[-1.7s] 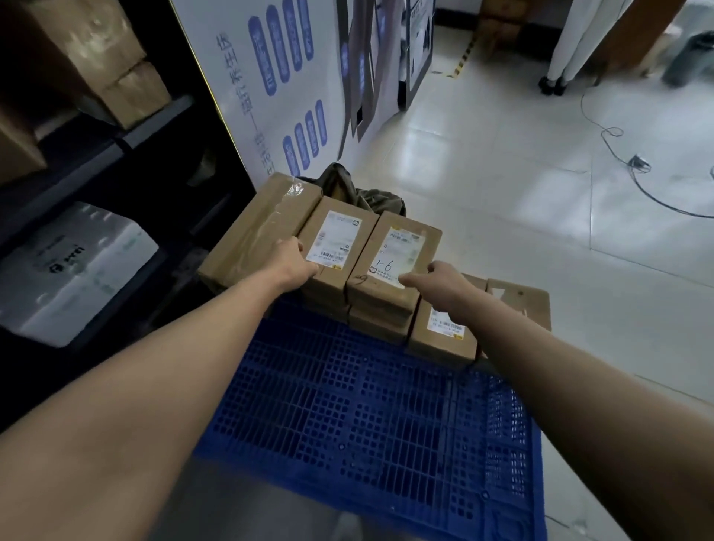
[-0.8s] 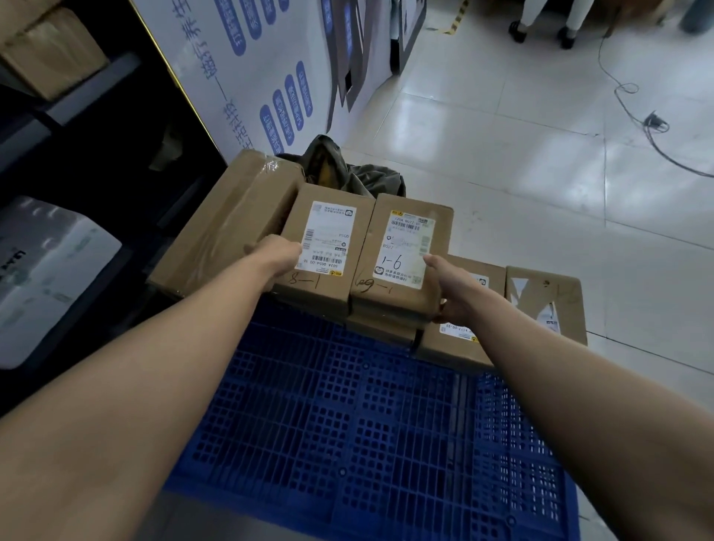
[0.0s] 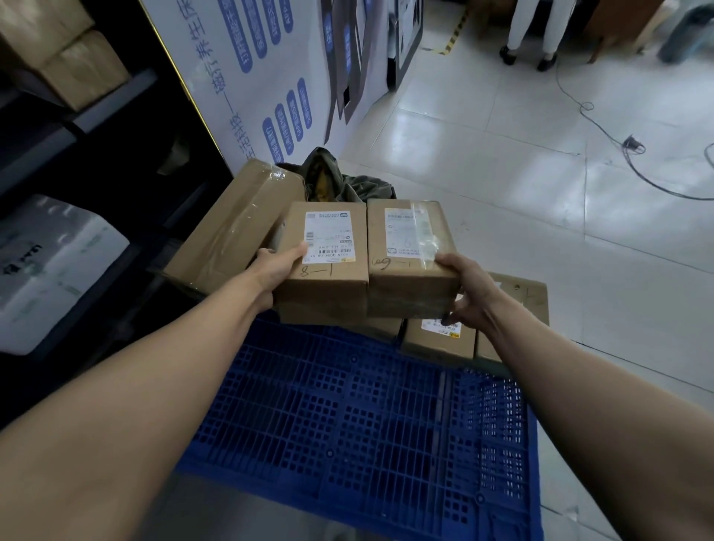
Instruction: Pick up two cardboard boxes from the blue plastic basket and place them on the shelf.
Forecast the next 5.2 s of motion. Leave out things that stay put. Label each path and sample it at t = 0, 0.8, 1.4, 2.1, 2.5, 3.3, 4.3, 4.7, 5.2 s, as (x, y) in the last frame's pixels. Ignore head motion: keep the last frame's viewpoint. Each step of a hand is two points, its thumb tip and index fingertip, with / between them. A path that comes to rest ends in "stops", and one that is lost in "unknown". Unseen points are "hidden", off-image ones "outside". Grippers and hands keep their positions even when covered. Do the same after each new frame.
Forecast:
cardboard box marked 1-6 with crossed-out writing: (409, 257) outside hidden hidden hidden hidden hidden hidden hidden
right hand: (432, 257)/(431, 270) outside unknown

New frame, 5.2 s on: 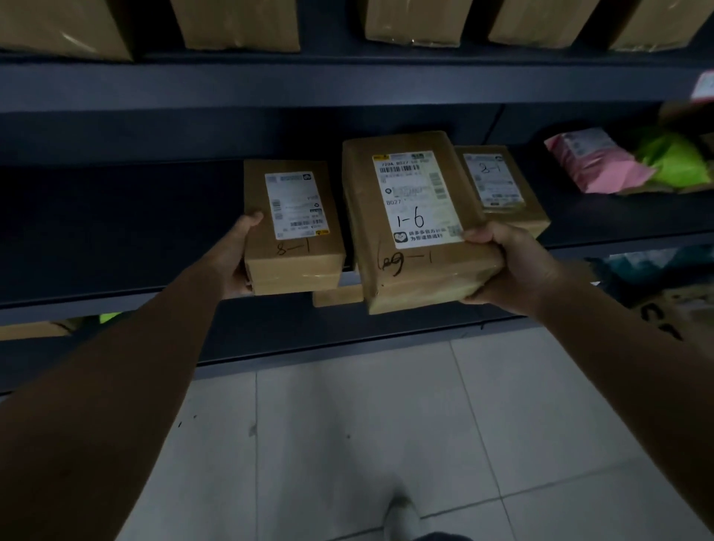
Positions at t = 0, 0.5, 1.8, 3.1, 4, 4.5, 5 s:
cardboard box marked 8-1: (292, 225) (277, 214) (288, 230) stops
cardboard box marked 1-6 with crossed-out writing: (418, 219) (403, 237) hidden hidden hidden hidden hidden
left hand: (270, 214)/(280, 233) (254, 231)/(248, 252) unknown
right hand: (462, 244)/(446, 230) (455, 260)/(428, 251) unknown

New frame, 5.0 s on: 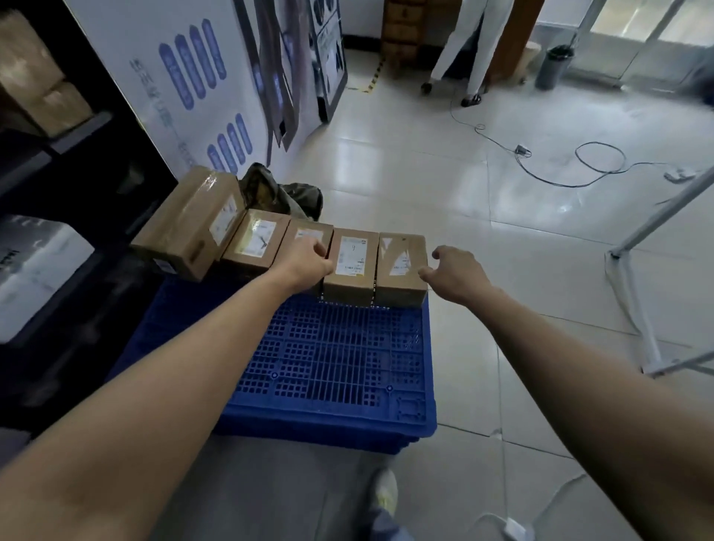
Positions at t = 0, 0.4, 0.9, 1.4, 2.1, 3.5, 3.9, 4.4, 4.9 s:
cardboard box with white label marked 1-6: (350, 265) (350, 265) (352, 264) (356, 269) (324, 164) hidden hidden hidden hidden
cardboard box with torn label: (400, 269) (400, 269) (401, 266) (408, 272) (410, 170) hidden hidden hidden hidden
left hand: (333, 263)/(329, 256) (344, 266)/(336, 263) (344, 278)/(335, 273) (355, 268)/(335, 269) (315, 152)/(318, 162) unknown
right hand: (420, 266)/(433, 260) (423, 274)/(432, 266) (406, 271)/(413, 273) (414, 269)/(422, 277) (430, 166)/(426, 170) unknown

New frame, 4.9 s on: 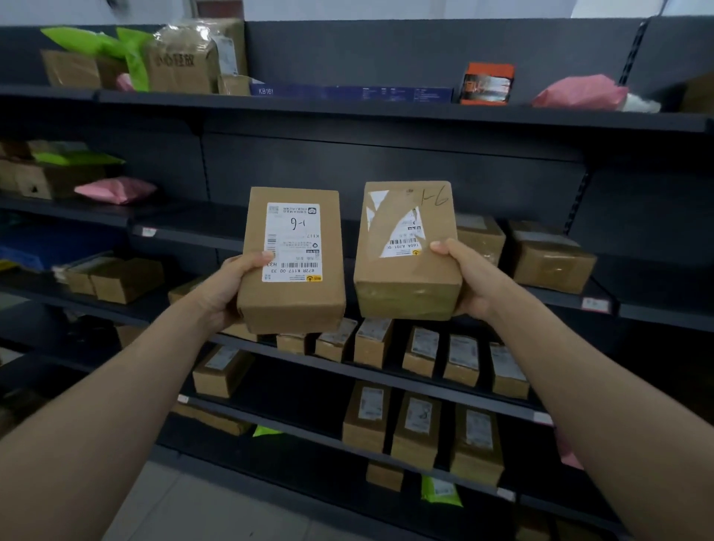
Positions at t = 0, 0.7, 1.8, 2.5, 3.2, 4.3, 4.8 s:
cardboard box with white label marked 1-6: (292, 259) (300, 210) (284, 196) hidden hidden hidden hidden
cardboard box with torn label: (407, 249) (372, 225) (344, 226) hidden hidden hidden hidden
left hand: (276, 256)/(267, 259) (298, 204)/(294, 219) (375, 189)/(382, 177) unknown
right hand: (429, 247)/(424, 251) (383, 210)/(387, 226) (376, 208)/(393, 203) unknown

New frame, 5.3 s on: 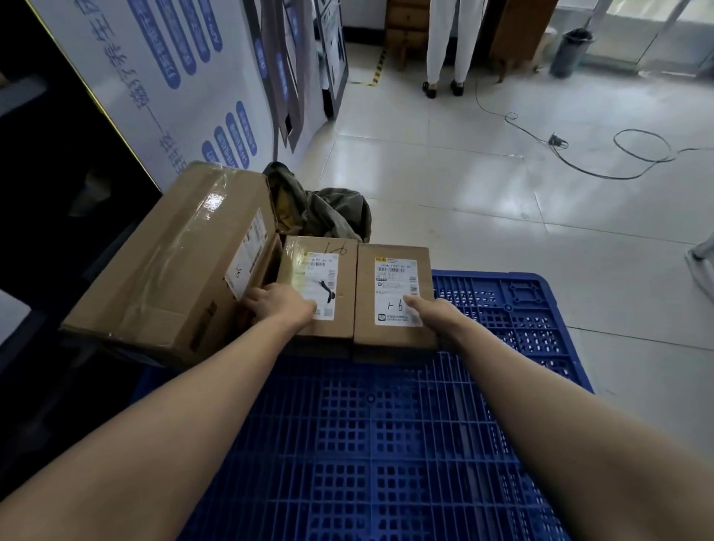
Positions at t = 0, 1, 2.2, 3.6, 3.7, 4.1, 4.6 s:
cardboard box with black scribble on label: (317, 292) (279, 42) hidden hidden hidden hidden hidden
cardboard box with white label marked 1-6: (395, 300) (486, 47) hidden hidden hidden hidden hidden
left hand: (310, 302)/(270, 294) outside/(202, 22) unknown
right hand: (403, 297)/(410, 311) outside/(545, 35) unknown

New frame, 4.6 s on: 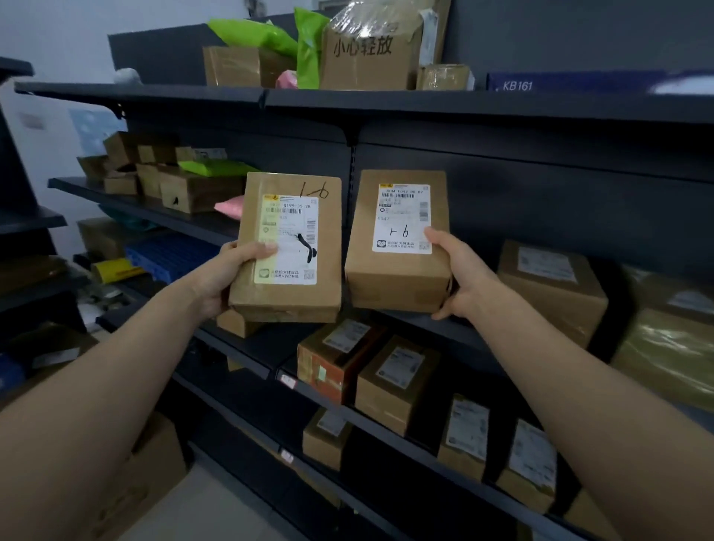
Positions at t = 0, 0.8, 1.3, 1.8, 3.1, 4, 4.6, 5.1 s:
cardboard box with black scribble on label: (288, 247) (317, 221) (323, 229) (306, 215) hidden hidden hidden hidden
cardboard box with white label marked 1-6: (398, 239) (396, 240) (399, 248) (376, 253) hidden hidden hidden hidden
left hand: (277, 252)/(263, 246) (318, 205)/(315, 225) (325, 213)/(319, 230) (427, 213)/(433, 203) unknown
right hand: (417, 234)/(418, 247) (410, 224)/(428, 253) (415, 233)/(439, 264) (454, 236)/(479, 232) unknown

